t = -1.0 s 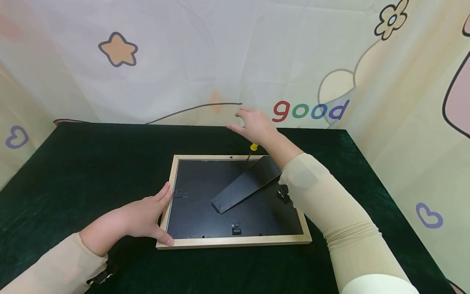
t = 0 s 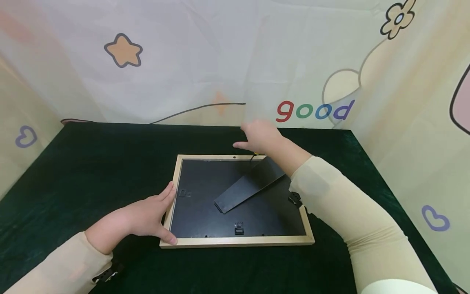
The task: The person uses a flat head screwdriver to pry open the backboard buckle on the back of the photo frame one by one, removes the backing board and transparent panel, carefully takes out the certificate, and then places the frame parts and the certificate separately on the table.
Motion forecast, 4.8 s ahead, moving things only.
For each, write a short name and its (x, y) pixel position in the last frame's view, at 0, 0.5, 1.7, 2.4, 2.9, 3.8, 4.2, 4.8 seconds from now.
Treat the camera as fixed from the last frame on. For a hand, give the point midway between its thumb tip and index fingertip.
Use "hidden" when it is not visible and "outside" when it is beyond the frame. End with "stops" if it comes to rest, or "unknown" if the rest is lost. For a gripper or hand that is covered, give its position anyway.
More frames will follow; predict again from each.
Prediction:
yellow-handled screwdriver: (256, 154) (264, 156) (218, 202) (212, 203) (206, 204) (211, 203) (202, 202) hidden
right hand: (243, 141) (264, 157) (222, 187) (213, 190) (205, 190) (211, 188) (203, 196) (195, 211)

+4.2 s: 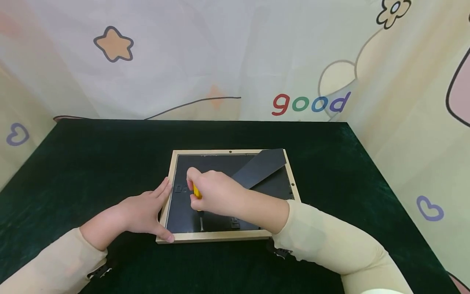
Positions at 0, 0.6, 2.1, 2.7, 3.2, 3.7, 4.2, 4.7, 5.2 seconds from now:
yellow-handled screwdriver: (198, 197) hidden (247, 193) (263, 195) (258, 195) (258, 201) (264, 202) (258, 209) (261, 225)
right hand: (199, 191) (191, 206) (245, 179) (257, 179) (251, 180) (251, 187) (258, 188) (253, 206) (258, 219)

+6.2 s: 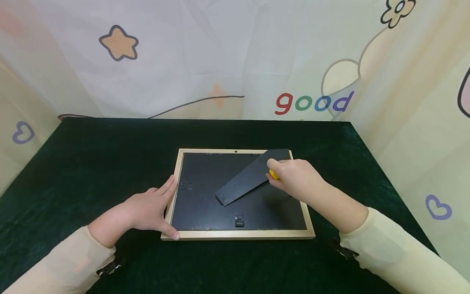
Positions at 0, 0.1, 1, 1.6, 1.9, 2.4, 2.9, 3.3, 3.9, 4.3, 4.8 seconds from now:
yellow-handled screwdriver: (275, 176) (275, 175) (262, 180) (302, 174) (299, 175) (278, 174) (302, 175) (315, 181) (325, 207) (331, 213) (335, 223)
right hand: (273, 175) (272, 174) (263, 181) (293, 166) (289, 169) (275, 176) (294, 165) (314, 175) (326, 209) (329, 215) (331, 224)

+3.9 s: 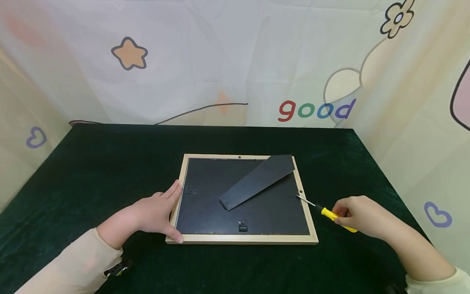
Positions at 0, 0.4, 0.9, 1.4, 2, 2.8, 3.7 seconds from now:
yellow-handled screwdriver: (328, 213) (335, 220) (338, 230) (338, 235) stops
right hand: (329, 215) (332, 222) (334, 231) (335, 235) (304, 183) (284, 163) unknown

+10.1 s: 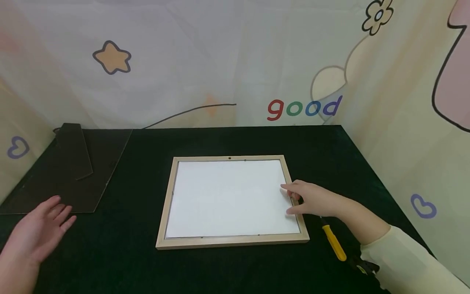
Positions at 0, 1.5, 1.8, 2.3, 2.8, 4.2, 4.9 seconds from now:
red-bordered paper certificate: (231, 198) (229, 194) (229, 191) (227, 185) (236, 171) (265, 169) (280, 161)
left hand: (82, 190) (176, 224) stops
right hand: (283, 195) (281, 204) (278, 199) (284, 180) (298, 164) (307, 182) (318, 179)

